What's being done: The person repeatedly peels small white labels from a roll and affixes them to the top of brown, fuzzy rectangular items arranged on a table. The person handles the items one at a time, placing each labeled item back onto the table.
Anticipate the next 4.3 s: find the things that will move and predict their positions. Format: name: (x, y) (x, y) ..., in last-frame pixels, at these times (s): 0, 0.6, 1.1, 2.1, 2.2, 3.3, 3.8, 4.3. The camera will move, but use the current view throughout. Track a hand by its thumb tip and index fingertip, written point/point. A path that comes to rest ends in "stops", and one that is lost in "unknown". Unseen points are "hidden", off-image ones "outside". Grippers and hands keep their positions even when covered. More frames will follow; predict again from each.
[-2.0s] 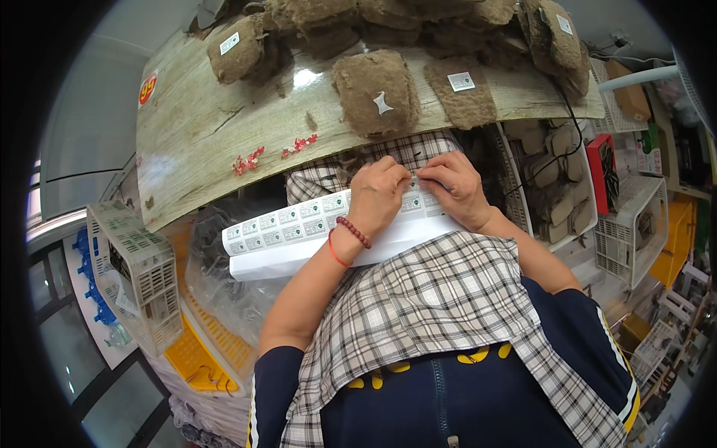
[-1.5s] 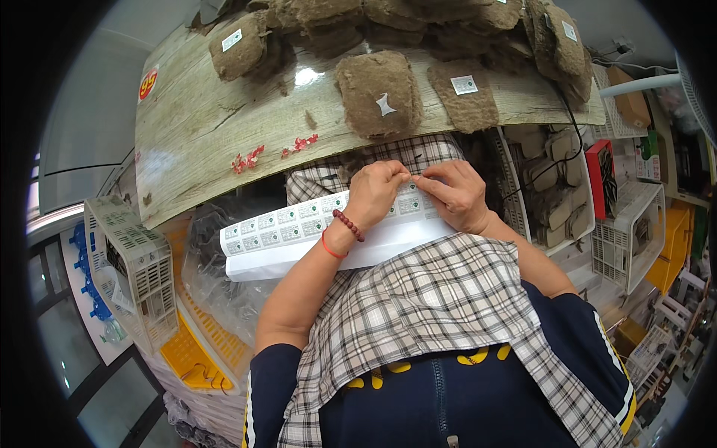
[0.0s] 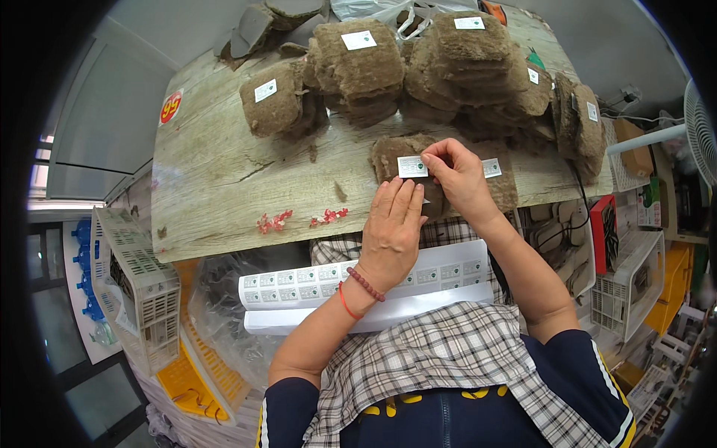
white label sheet: (367, 293) (367, 293) (367, 293) (367, 293) (367, 293) (376, 292) (375, 292) (382, 288)
brown fuzzy pad: (406, 170) (406, 170) (406, 170) (413, 164) (417, 162) (489, 185) stops
small white label: (412, 167) (411, 168) (408, 171) (415, 159) (417, 156) (494, 175) stops
left hand: (419, 219)/(421, 189) (415, 219)/(421, 193) (418, 218)/(419, 188) (398, 222)/(396, 201) (387, 225)/(383, 208) (400, 259)/(399, 256) (413, 262)/(412, 261) (415, 252)/(413, 249)
right hand: (424, 156)/(425, 158) (423, 159)/(425, 160) (419, 164)/(425, 159) (446, 137)/(447, 134) (454, 134)/(454, 131) (432, 270)/(429, 259) (434, 262)/(435, 259) (435, 252)/(438, 246)

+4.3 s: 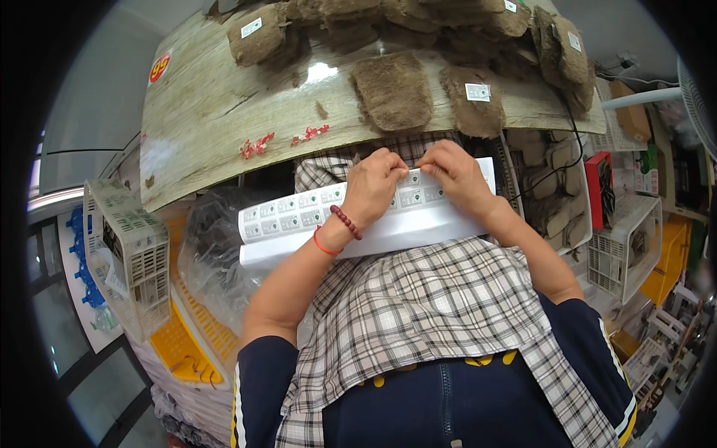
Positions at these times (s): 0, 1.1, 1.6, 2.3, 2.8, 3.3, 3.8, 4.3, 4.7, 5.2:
small white label: (410, 178) (422, 133) (400, 88) (402, 88) (396, 88) stops
left hand: (402, 173)/(400, 171) (390, 151)/(393, 148) (390, 131)/(392, 105) (411, 141)/(395, 90) (414, 138)/(391, 90) (451, 135)/(454, 96) (471, 131)/(461, 93) (445, 176)/(444, 157) (384, 126)/(389, 108) (388, 119)/(389, 114)
right hand: (423, 172)/(425, 166) (438, 130)/(436, 130) (408, 78)/(409, 80) (406, 81)/(410, 81) (458, 81)/(458, 69) (486, 101)/(488, 89) (506, 79)/(509, 80) (532, 91)/(536, 93) (525, 142)/(522, 124) (410, 86)/(427, 86)

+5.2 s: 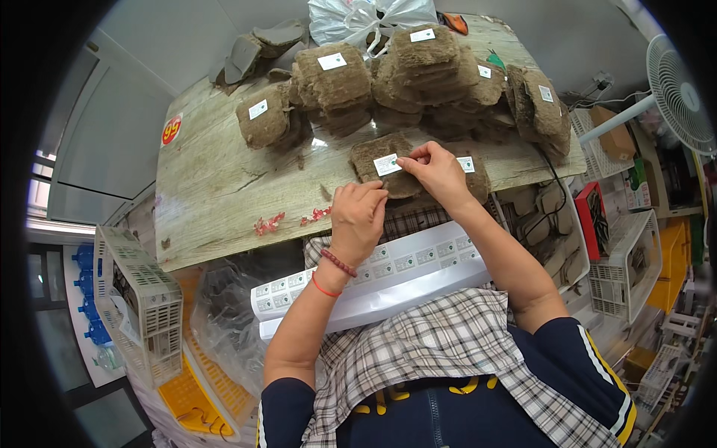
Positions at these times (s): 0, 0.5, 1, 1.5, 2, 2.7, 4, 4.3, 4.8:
brown fuzzy pad: (387, 169) (403, 167) (462, 169) (462, 169) (462, 169) (462, 169) (462, 169) (462, 169) hidden
brown fuzzy pad: hidden hidden (385, 172) (385, 172) (385, 172) (385, 172) (390, 172) (391, 171) (454, 164)
small white label: (388, 165) (400, 157) (464, 159) (464, 159) (464, 159) (464, 159) (464, 159) (464, 159) hidden
small white label: hidden hidden (383, 256) (382, 259) (390, 250) (388, 167) (392, 167) (388, 164) (451, 147)
left hand: (382, 199)/(383, 194) (385, 209)/(393, 200) (363, 260)/(363, 251) (368, 260)/(367, 253) (365, 251)/(367, 244) (381, 206)/(382, 182) (400, 214)/(388, 171) (397, 211)/(382, 173) (345, 266)/(342, 256)
right hand: (400, 164)/(416, 160) (419, 155)/(424, 136) (413, 235)/(409, 223) (403, 259)/(393, 252) (405, 239)/(405, 235) (394, 154)/(396, 153) (397, 151)/(404, 139) (396, 141)/(404, 140) (438, 171)/(436, 160)

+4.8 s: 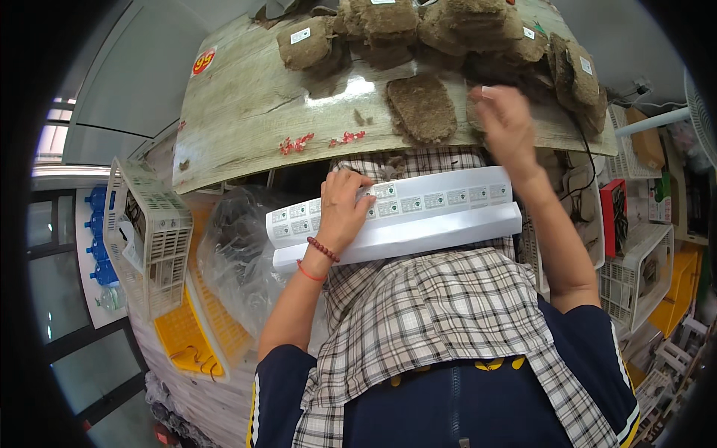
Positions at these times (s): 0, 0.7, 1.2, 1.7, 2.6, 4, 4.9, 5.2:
white label sheet: (394, 215) (395, 224) (396, 222) (396, 222) (396, 222) (401, 224) stops
small white label: (384, 192) (389, 198) (430, 102) (424, 108) (426, 107) (499, 99) stops
left hand: (369, 198)/(367, 187) (373, 191)/(375, 189) (406, 145)/(411, 123) (417, 145)/(417, 118) (440, 152)/(424, 107) (372, 197)/(373, 190) (365, 197)/(375, 192) (367, 196)/(377, 191)
right hand: (476, 113)/(475, 101) (404, 196)/(404, 191) (440, 93)/(440, 95) (430, 96)/(433, 95) (431, 95)/(440, 84) (394, 200)/(390, 187) (398, 198)/(401, 193) (398, 204)/(395, 191)

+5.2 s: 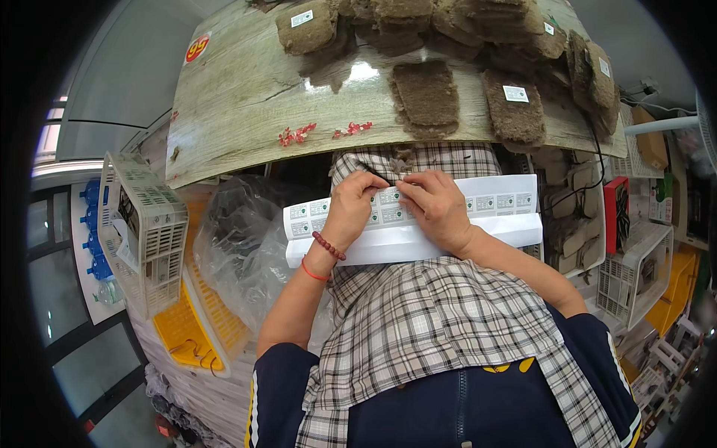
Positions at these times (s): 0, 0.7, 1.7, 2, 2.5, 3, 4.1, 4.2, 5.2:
white label sheet: (412, 222) (418, 218) (416, 214) (416, 214) (416, 214) (416, 214) (415, 223) (415, 223) (424, 211)
dark brown fuzzy pad: (426, 97) (426, 97) (426, 97) (426, 97) (426, 97) (427, 93) (507, 99) stops
small white label: (390, 196) (432, 126) (429, 89) (429, 90) (428, 91) (422, 86) (505, 84) stops
small white label: hidden hidden hidden hidden hidden hidden (370, 202) (370, 202) (427, 100)
left hand: (372, 190)/(383, 184) (377, 171)/(389, 155) (429, 129)/(426, 88) (442, 139)/(427, 90) (443, 137)/(429, 92) (437, 128)/(424, 89) (361, 203)/(361, 196) (361, 203)/(362, 196) (411, 135)/(419, 113)
right hand: (406, 199)/(404, 186) (446, 121)/(446, 120) (437, 80)/(442, 83) (436, 82)/(441, 85) (436, 80)/(451, 72) (433, 75)/(448, 68) (387, 204)/(378, 195) (388, 204)/(379, 195) (435, 88)/(436, 88)

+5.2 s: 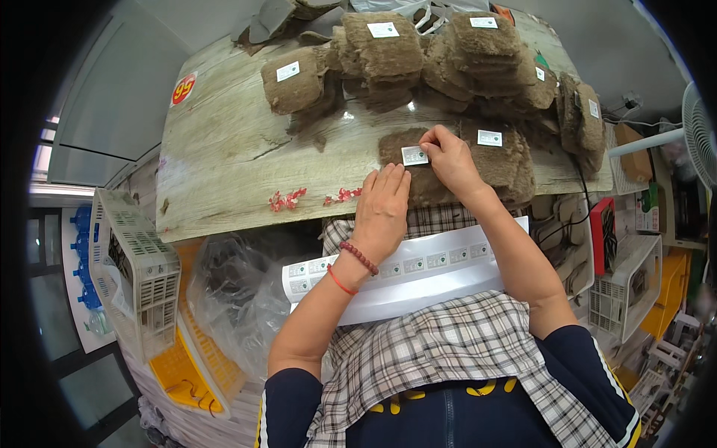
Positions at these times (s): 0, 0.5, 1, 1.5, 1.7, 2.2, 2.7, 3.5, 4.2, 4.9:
brown fuzzy pad: (413, 166) (413, 166) (413, 166) (413, 166) (407, 163) (404, 169) (471, 168) (490, 154) (275, 151) (250, 140)
small white label: (414, 156) (413, 159) (411, 158) (408, 155) (407, 156) (404, 161) (469, 163) (494, 143) (273, 141) (248, 133)
left hand: (400, 196)/(407, 173) (400, 199)/(408, 175) (428, 208)/(412, 159) (420, 196)/(404, 157) (394, 177)/(372, 151) (382, 150)/(358, 135) (454, 160)/(456, 148) (482, 135)/(481, 141) (271, 147)/(272, 136) (289, 35)/outside
right hand: (422, 144)/(424, 142) (423, 147)/(424, 147) (421, 151)/(424, 134) (419, 152)/(439, 125) (413, 153)/(435, 133) (413, 152)/(428, 134) (480, 169)/(479, 161) (498, 150)/(504, 147) (387, 154)/(398, 125) (432, 164)/(431, 140)

